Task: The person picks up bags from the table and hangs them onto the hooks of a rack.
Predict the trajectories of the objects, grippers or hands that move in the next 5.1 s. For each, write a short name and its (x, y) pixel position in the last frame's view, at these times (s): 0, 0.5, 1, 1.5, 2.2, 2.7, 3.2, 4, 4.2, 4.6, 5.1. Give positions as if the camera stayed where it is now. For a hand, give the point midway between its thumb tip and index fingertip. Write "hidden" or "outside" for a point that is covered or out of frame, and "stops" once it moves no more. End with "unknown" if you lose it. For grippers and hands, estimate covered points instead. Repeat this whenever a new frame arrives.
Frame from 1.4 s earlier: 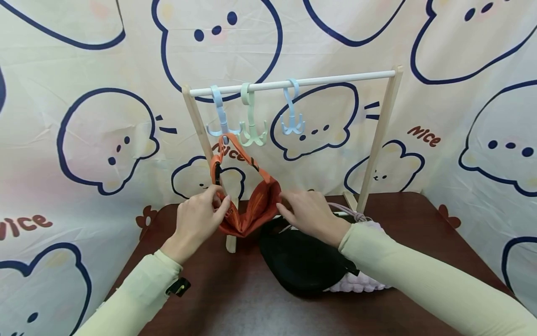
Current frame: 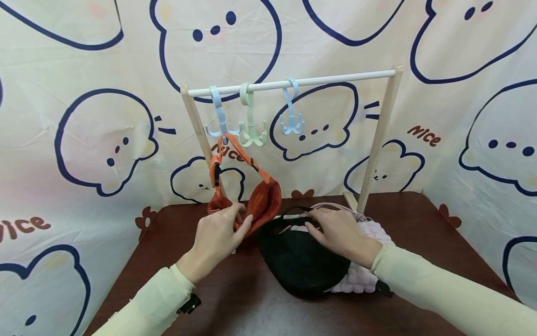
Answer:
left hand: (243, 215) (248, 223) (255, 233) (264, 236) (270, 237) (270, 234) (271, 232) (269, 238) (270, 236) stops
right hand: (301, 219) (306, 224) (310, 227) (313, 231) (317, 231) (321, 227) (325, 222) (326, 219) stops

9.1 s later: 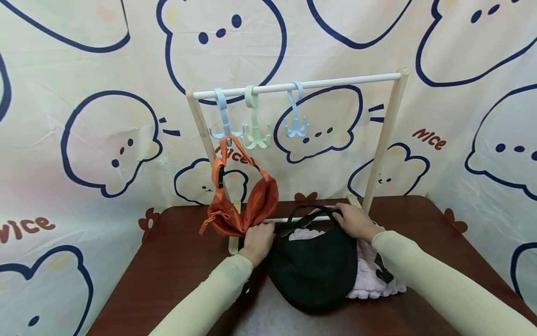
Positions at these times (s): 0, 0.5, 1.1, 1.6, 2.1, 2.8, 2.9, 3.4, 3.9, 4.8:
black crescent shoulder bag: (313, 272) (314, 274) (315, 277) (316, 280) (315, 282) (316, 284) (316, 284) (316, 286) (317, 288) (317, 291)
right hand: (327, 212) (327, 213) (328, 215) (329, 215) (329, 216) (330, 218) (331, 219) (334, 220) stops

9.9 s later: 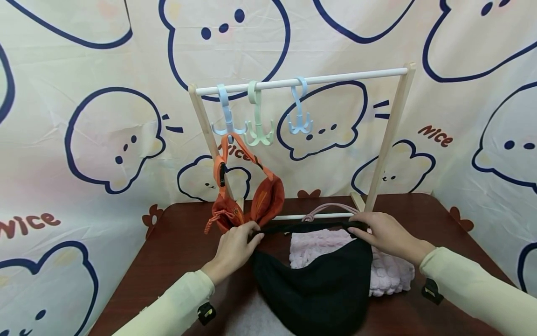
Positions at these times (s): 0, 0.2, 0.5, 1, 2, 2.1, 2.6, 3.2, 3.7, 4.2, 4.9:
black crescent shoulder bag: (317, 296) (317, 296) (317, 296) (317, 297) (316, 297) (315, 297) (312, 297) (310, 297) (307, 296) (306, 295) (303, 292)
left hand: (257, 233) (257, 233) (258, 233) (259, 231) (256, 230) (256, 230) (252, 229) (251, 227) (249, 226) (247, 224) (245, 220)

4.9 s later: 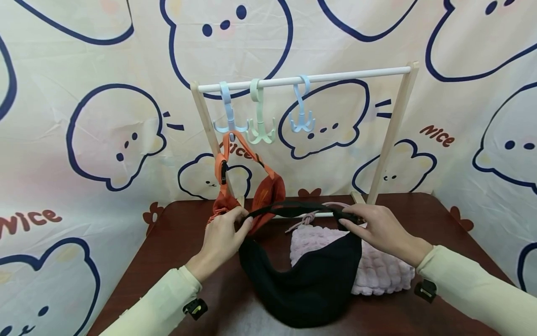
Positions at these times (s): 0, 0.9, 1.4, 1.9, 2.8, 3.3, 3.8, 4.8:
black crescent shoulder bag: (304, 290) (299, 281) (296, 277) (296, 273) (294, 267) (293, 261) (291, 257) (288, 248)
left hand: (247, 219) (243, 212) (242, 208) (242, 206) (240, 201) (239, 197) (238, 195) (235, 189)
right hand: (338, 219) (334, 214) (334, 212) (334, 208) (332, 202) (329, 199) (327, 196) (324, 187)

